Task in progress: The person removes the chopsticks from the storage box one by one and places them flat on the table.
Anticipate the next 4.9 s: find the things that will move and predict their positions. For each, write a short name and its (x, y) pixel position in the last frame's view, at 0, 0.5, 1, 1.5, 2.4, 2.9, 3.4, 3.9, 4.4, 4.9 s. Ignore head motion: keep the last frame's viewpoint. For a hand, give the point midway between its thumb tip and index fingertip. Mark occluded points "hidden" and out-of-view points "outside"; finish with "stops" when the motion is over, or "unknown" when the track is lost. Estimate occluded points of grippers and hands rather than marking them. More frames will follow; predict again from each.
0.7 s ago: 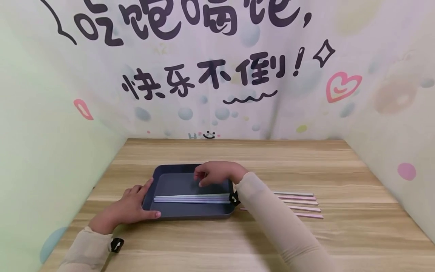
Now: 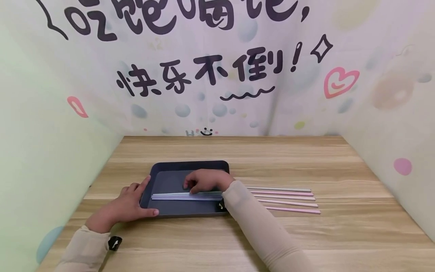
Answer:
pale green chopstick: (190, 193) (190, 190) (191, 190) (190, 190) (187, 187) (187, 183) (189, 177) (216, 179) (243, 178) (265, 182)
right hand: (188, 192) (189, 190) (189, 190) (190, 189) (186, 185) (187, 182) (192, 177) (217, 178) (243, 179) (266, 184)

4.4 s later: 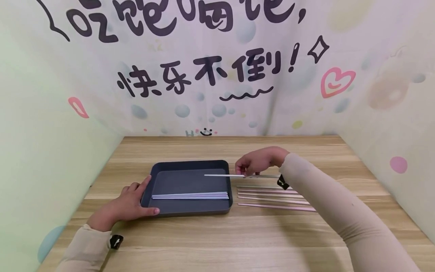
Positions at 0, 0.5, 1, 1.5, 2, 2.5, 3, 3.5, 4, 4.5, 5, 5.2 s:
pale green chopstick: (243, 176) (265, 180) (270, 182) stops
right hand: (243, 177) (266, 182) (270, 183) (272, 181) (271, 181) (273, 180) (273, 178) (252, 176) (230, 175) (208, 181) (190, 185) (186, 187)

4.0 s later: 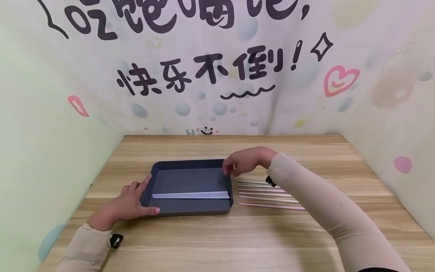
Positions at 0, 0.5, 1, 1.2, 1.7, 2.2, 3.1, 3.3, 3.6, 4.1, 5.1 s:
light blue chopstick: (190, 193) (190, 193) (190, 193) (190, 193) (190, 194) (189, 194) (190, 190) (190, 190) (190, 189) (189, 187) (191, 171)
right hand: (231, 175) (208, 181) (190, 185) (186, 187) (184, 192) (185, 192) (186, 191) (187, 190) (187, 190) (187, 187) (189, 171)

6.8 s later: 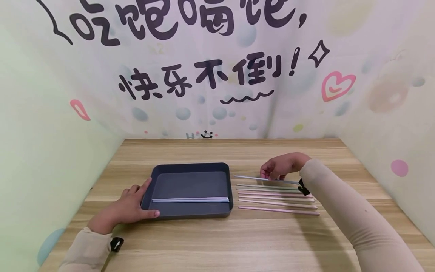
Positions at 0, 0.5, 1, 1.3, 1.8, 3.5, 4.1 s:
right hand: (267, 181) (271, 183) (272, 182) (272, 182) (273, 181) (271, 177) (240, 171)

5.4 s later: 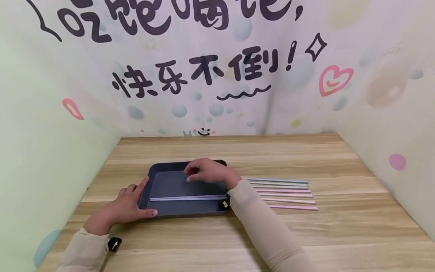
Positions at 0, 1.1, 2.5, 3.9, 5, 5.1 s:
light purple chopstick: (188, 197) (189, 194) (189, 187) (200, 179) (262, 172) (264, 172)
right hand: (186, 178) (186, 193) (187, 188) (201, 179) (262, 174) (265, 174)

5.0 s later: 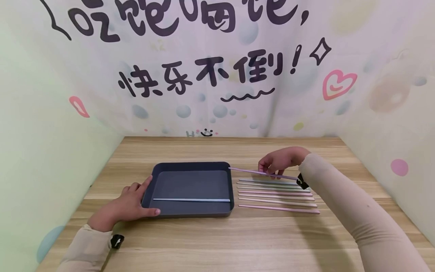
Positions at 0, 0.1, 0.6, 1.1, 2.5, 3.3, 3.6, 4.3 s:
light purple chopstick: (265, 174) (267, 174) (272, 176) (272, 177) (273, 179) (273, 179) (288, 178) (288, 178)
right hand: (265, 175) (268, 176) (273, 177) (273, 178) (272, 179) (271, 179) (265, 175) (210, 181)

